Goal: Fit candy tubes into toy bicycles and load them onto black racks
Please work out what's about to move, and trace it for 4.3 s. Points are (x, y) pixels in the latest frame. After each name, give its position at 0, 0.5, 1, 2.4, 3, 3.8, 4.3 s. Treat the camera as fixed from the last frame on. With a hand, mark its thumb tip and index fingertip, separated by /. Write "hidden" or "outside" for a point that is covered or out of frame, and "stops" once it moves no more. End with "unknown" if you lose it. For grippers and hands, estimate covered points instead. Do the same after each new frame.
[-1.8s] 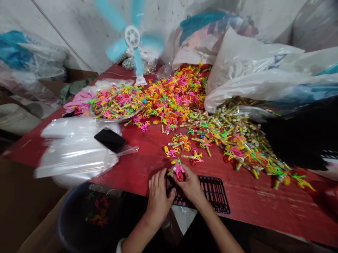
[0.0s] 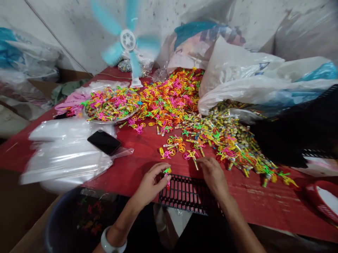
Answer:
black plastic rack: (190, 195) (190, 195) (192, 199) (189, 190) (189, 191) (189, 190) (192, 187)
yellow toy bicycle with pink wheel: (191, 155) (194, 173) (170, 200) hidden (169, 208) stops
orange toy bicycle with yellow wheels: (177, 141) (177, 141) (177, 141) (174, 140) (182, 142) (200, 161) (183, 178)
left hand: (168, 177)/(170, 168) (168, 177)/(169, 167) (168, 177)/(171, 167) (169, 185)/(167, 167) (172, 172)/(174, 164) (175, 159)/(177, 155) (176, 165)/(179, 165)
right hand: (197, 162)/(193, 161) (182, 177)/(185, 176) (168, 202)/(166, 202) (172, 149)/(169, 146) (185, 149)/(185, 151) (187, 165)/(193, 164) (168, 179)/(171, 180)

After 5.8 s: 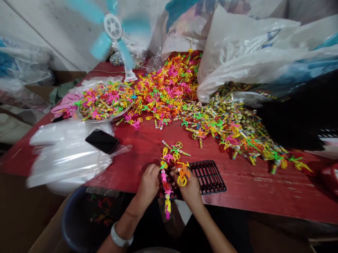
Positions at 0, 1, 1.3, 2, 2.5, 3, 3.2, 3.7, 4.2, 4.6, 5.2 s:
black plastic rack: (194, 180) (194, 180) (195, 180) (193, 177) (194, 175) (190, 173) (191, 173) (188, 173) (187, 174) (190, 178) (192, 178)
yellow toy bicycle with pink wheel: (168, 205) (168, 205) (168, 205) (168, 205) (168, 205) (168, 205) (168, 205) (168, 205) (168, 205) (168, 205) (161, 192)
orange toy bicycle with yellow wheels: (183, 174) (182, 176) (185, 174) (178, 167) (176, 165) (173, 168) (175, 169) (172, 172) (169, 180) (179, 171) (174, 166)
left hand: (155, 173)/(163, 173) (157, 175)/(166, 176) (156, 174)/(165, 175) (164, 157)/(170, 154) (166, 159)/(171, 160) (161, 159)/(169, 160) (164, 161)/(172, 162) (162, 164)/(167, 163) (159, 168)/(165, 166) (152, 177)/(153, 169) (159, 179)/(162, 168)
right hand: (171, 172)/(173, 171) (172, 173)/(172, 172) (171, 172)/(169, 171) (171, 169)/(169, 167) (166, 170)/(167, 169) (165, 170)/(166, 172) (163, 173)/(167, 175) (162, 176)/(164, 177) (165, 178)/(163, 182) (167, 173)/(168, 174) (170, 166)/(167, 167)

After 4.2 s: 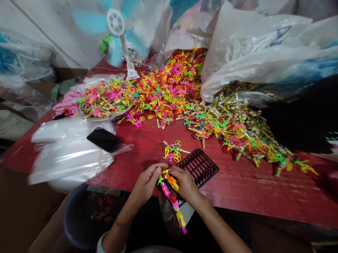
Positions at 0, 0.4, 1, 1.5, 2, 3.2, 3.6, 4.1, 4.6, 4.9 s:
black plastic rack: (190, 174) (193, 179) (194, 179) (194, 179) (195, 179) (192, 177) (195, 175) stops
yellow toy bicycle with pink wheel: (180, 218) (180, 218) (164, 193) (169, 201) stops
orange toy bicycle with yellow wheels: (171, 181) (181, 171) (177, 166) (171, 166) (172, 168) (175, 167) (181, 159) (186, 155) (181, 158) (172, 160)
left hand: (162, 168)/(168, 166) (153, 177)/(154, 169) (161, 178)/(164, 168) (167, 161)/(170, 153) (171, 154)/(176, 157) (169, 155)/(176, 155) (174, 154)/(179, 158) (177, 153)/(179, 152) (173, 150)/(179, 148) (173, 152)/(177, 151)
right hand: (167, 178)/(165, 182) (169, 173)/(170, 174) (172, 166)/(169, 167) (176, 171)/(166, 159) (173, 171)/(167, 161) (174, 168)/(166, 162) (178, 166)/(174, 165) (185, 159)/(180, 155) (175, 164)/(176, 163) (172, 166)/(174, 165)

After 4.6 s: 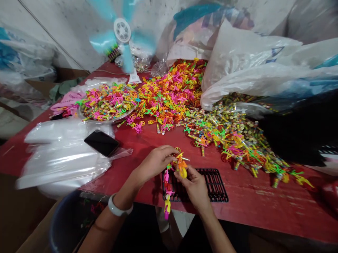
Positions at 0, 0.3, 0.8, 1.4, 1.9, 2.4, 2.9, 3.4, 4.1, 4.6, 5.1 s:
orange toy bicycle with yellow wheels: (182, 166) (172, 168) (173, 168) (187, 163) (169, 164) (167, 161) (164, 165) (163, 166) (163, 162) (198, 162) (178, 173)
left hand: (174, 157)/(180, 155) (173, 159)/(178, 158) (177, 161)/(177, 162) (190, 166)/(187, 169) (172, 161)/(169, 160) (167, 159)/(165, 160) (168, 161)/(167, 165) (161, 160)/(161, 166) (162, 160)/(162, 166) (165, 154)/(170, 153) (169, 163)/(174, 162)
right hand: (175, 172)/(176, 171) (172, 174)/(173, 172) (179, 168)/(179, 169) (188, 168)/(186, 165) (176, 172)/(171, 162) (171, 171)/(172, 162) (174, 169)/(171, 167) (170, 170)/(166, 167) (172, 174)/(166, 168) (188, 167)/(188, 165) (169, 176)/(170, 177)

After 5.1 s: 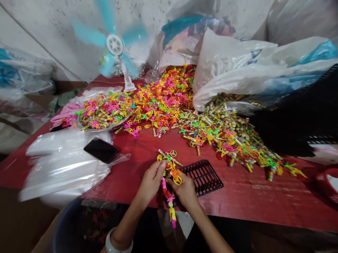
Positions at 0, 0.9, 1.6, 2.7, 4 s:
black plastic rack: (192, 181) (189, 183) (181, 178) (179, 182) (181, 182)
pink toy bicycle with green handlebar: (164, 186) hidden hidden (152, 174) hidden
orange toy bicycle with yellow wheels: (175, 174) (165, 180) hidden hidden hidden
orange toy bicycle with blue wheel: hidden (197, 142) (184, 146) (186, 170) (188, 202)
left hand: (165, 164)/(170, 163) (167, 168)/(171, 171) (162, 163)/(163, 162) (157, 172)/(150, 156) (172, 192)/(183, 191)
right hand: (167, 177)/(168, 178) (181, 162)/(177, 162) (196, 150)/(194, 149) (193, 175)/(194, 176) (174, 204)/(172, 202)

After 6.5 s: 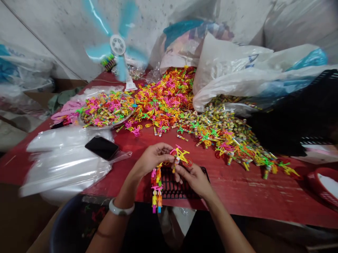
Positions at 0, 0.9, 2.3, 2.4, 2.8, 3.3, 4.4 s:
black plastic rack: (181, 183) (183, 183) (179, 179) (177, 178) (178, 179) (177, 176) (168, 179)
yellow toy bicycle with red wheels: (181, 156) (169, 168) (158, 173) stops
green toy bicycle with yellow wheels: (165, 151) (165, 151) (174, 159) (172, 158) (171, 164) (161, 173) (153, 173)
pink toy bicycle with yellow wheels: (161, 157) (161, 157) (161, 157) (161, 157) (161, 157) (161, 157) (145, 144)
left hand: (175, 158)/(175, 152) (167, 151)/(168, 159) (161, 157)/(164, 150) (163, 155)/(167, 151) (167, 155)/(172, 156) (167, 161)/(167, 161) (148, 143)/(146, 151)
right hand: (175, 166)/(176, 173) (163, 171)/(163, 173) (171, 166)/(170, 169) (169, 167)/(168, 171) (167, 167)/(168, 167) (165, 175)/(157, 167) (160, 147)/(159, 147)

